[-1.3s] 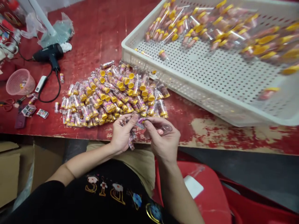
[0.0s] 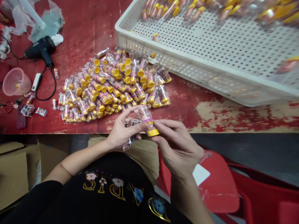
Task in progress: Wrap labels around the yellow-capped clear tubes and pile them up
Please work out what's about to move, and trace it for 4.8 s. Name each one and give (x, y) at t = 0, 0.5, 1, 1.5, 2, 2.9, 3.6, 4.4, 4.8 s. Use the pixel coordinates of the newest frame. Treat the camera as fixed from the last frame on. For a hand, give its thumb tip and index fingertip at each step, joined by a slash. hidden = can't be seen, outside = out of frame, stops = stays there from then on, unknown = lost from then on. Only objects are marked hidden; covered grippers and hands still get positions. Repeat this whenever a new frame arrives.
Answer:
bunch of printed label sleeves: (129, 133) (132, 132) (130, 133) (120, 135) (125, 119) (131, 132) (133, 129) (134, 131) (138, 135)
yellow-capped clear tube: (147, 121) (149, 123) (146, 115) hidden hidden hidden hidden hidden hidden
yellow-capped clear tube: hidden hidden hidden hidden (192, 8) (161, 123) (162, 130) (163, 130) (152, 126)
left hand: (156, 125)/(146, 108) (160, 131)/(148, 106) (146, 114)/(141, 103) (131, 118)/(128, 118) (134, 96)/(127, 105) (143, 111)/(134, 114) (145, 112)/(137, 110) (145, 114)/(139, 110) (159, 123)/(147, 113)
right hand: (151, 135)/(158, 123) (153, 135)/(161, 128) (154, 121)/(156, 116) (164, 40)/(160, 39) (175, 19)/(177, 26) (142, 116)/(144, 111) (148, 120)/(147, 128) (163, 135)/(174, 130) (157, 138)/(161, 130)

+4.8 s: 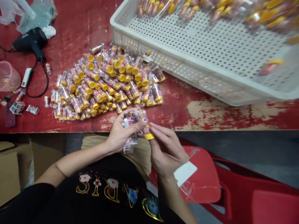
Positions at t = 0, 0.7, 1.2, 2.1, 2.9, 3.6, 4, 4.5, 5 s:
bunch of printed label sleeves: (130, 134) (132, 131) (123, 127) (127, 124) (138, 119) (131, 127) (125, 128) stops
yellow-capped clear tube: (144, 124) (147, 124) (148, 73) hidden hidden hidden hidden hidden hidden
yellow-capped clear tube: hidden hidden hidden hidden outside (169, 123) (154, 124) (170, 126) (183, 118)
left hand: (151, 122)/(140, 111) (157, 130)/(144, 112) (127, 108)/(126, 107) (141, 102)/(132, 106) (156, 103)/(143, 109) (145, 110)/(137, 112) (135, 105)/(132, 110) (137, 103)/(134, 108) (136, 105)/(134, 110)
right hand: (148, 136)/(152, 128) (150, 131)/(156, 134) (152, 80)/(152, 80) (159, 95)/(156, 98) outside (147, 115)/(147, 118) (149, 132)/(158, 118) (170, 131)/(169, 113) (180, 123)/(178, 112)

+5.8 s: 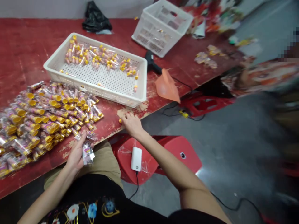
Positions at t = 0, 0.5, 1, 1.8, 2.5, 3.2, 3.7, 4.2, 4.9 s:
bunch of printed label sleeves: (87, 151) (93, 151) (92, 152) (90, 153) (90, 151) (86, 151) (79, 155) (83, 150) (92, 146)
yellow-capped clear tube: (121, 120) (119, 136) (113, 142) (108, 145) (100, 139) (94, 133) (96, 105) hidden hidden
left hand: (88, 132)/(88, 133) (94, 130)/(94, 133) (95, 131)/(94, 133) (94, 132)/(95, 134) (103, 141)/(95, 128) (92, 136)/(88, 128) (74, 135)/(80, 133) (78, 124)/(83, 120) (93, 126)/(93, 134)
right hand: (124, 120)/(124, 121) (118, 138)/(122, 127) (116, 147)/(120, 138) (115, 153)/(113, 147) (104, 144)/(104, 141) (100, 135)/(100, 132) (99, 104)/(98, 103) unknown

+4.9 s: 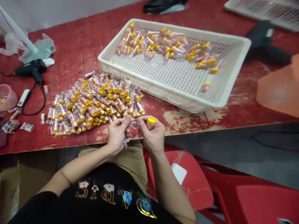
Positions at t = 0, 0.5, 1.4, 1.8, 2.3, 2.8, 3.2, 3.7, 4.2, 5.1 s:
bunch of printed label sleeves: (126, 135) (122, 137) (124, 136) (125, 137) (126, 136) (127, 136) (126, 141) (127, 139) (128, 145) (131, 142)
yellow-capped clear tube: (151, 123) (160, 128) (154, 130) (150, 130) (148, 135) (157, 141) (150, 140) (156, 149) (145, 139) (141, 126)
left hand: (133, 115)/(130, 124) (127, 113)/(124, 121) (127, 112)/(123, 121) (130, 113)/(128, 120) (141, 118)/(134, 115) (131, 115)/(132, 120) (137, 122)/(134, 124) (129, 119)/(133, 122) (143, 127)/(140, 126) (140, 121)/(137, 117)
right hand: (138, 118)/(139, 120) (157, 128)/(154, 120) (156, 126)/(157, 118) (154, 135)/(159, 126) (156, 140)/(156, 135) (160, 145)/(164, 141) (156, 149)/(159, 144) (159, 150)/(161, 149) (149, 148)/(154, 137) (149, 129)/(149, 127)

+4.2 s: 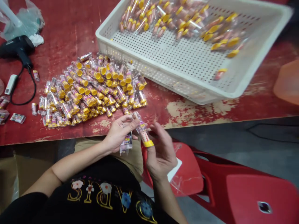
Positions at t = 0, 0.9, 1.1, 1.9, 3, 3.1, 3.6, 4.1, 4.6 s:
bunch of printed label sleeves: (126, 139) (129, 135) (117, 150) (112, 126) (132, 128) (127, 128) (126, 131) (125, 135) (126, 142)
yellow-capped clear tube: (144, 133) (140, 118) (149, 94) stops
yellow-capped clear tube: (220, 74) (220, 74) (220, 74) (211, 47) (169, 123) (165, 127) (160, 126) (145, 131) (139, 126)
left hand: (143, 120)/(140, 119) (140, 113)/(136, 108) (130, 137)/(131, 126) (126, 113)/(120, 112) (145, 106)/(130, 112) (141, 106)/(128, 111) (140, 107)/(130, 112) (139, 116)/(133, 120) (141, 122)/(135, 129)
right hand: (148, 143)/(155, 132) (149, 122)/(150, 120) (154, 98)/(154, 97) (214, 32)/(214, 31) (165, 124)/(168, 112) (168, 127)/(173, 118) (158, 129)/(170, 123) (149, 142)/(152, 131) (144, 132)/(147, 127)

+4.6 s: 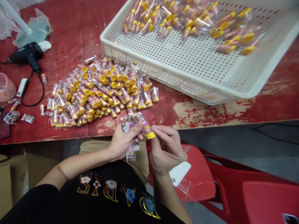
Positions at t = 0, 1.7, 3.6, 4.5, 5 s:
bunch of printed label sleeves: (131, 142) (122, 126) hidden (128, 129) (137, 129)
yellow-capped clear tube: (145, 126) (157, 91) stops
yellow-capped clear tube: (225, 49) (223, 38) (143, 131) (154, 128) (165, 119)
left hand: (146, 122)/(141, 130) (126, 101)/(127, 107) unknown
right hand: (149, 133)/(152, 128) (197, 48)/(200, 57) (142, 122)/(140, 128) (166, 121)/(154, 124) (165, 123)/(156, 113)

